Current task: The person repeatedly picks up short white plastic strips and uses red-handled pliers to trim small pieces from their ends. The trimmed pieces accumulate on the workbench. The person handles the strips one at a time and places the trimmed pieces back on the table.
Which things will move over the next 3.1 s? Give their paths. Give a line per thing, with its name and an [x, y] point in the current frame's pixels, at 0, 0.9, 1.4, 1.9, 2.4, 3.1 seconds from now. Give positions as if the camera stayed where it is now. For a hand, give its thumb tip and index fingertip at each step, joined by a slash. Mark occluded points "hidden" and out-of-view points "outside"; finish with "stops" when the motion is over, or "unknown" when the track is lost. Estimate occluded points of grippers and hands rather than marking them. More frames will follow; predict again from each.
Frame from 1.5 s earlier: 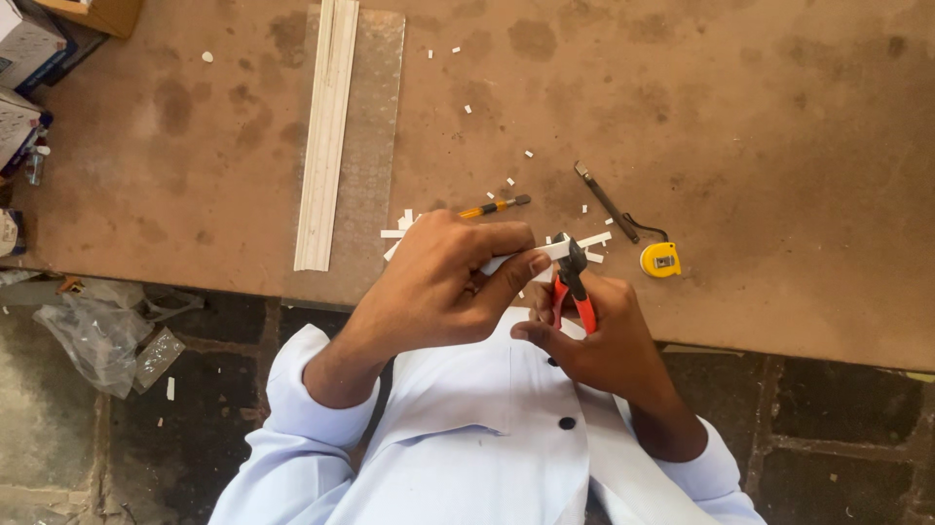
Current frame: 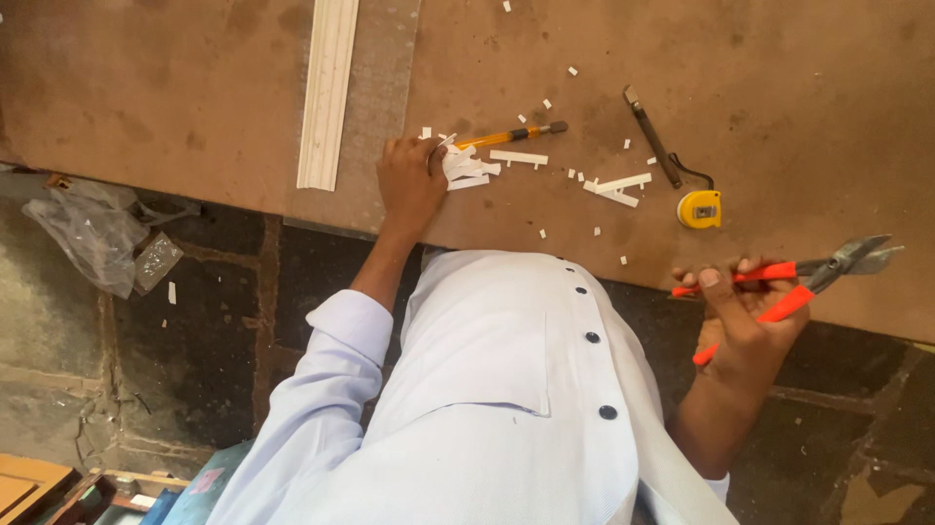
red-handled pliers: [801, 281] [821, 308] [768, 265] [759, 217] [785, 226] [785, 226]
yellow tape measure: [701, 210] [701, 210] [701, 210] [701, 210] [702, 209] [747, 204]
bunch of white plastic strips: [465, 165] [452, 173] [434, 174] [429, 170] [435, 165] [445, 160]
left hand: [445, 142]/[444, 132] [464, 193]/[427, 135] [453, 198]/[397, 130] [444, 192]/[410, 122] [464, 183]/[413, 118] [460, 182]/[428, 117]
right hand: [710, 270]/[742, 264] [730, 301]/[761, 301] [704, 270]/[738, 264] [684, 229]/[749, 212] [637, 228]/[684, 191] [714, 212]/[766, 178]

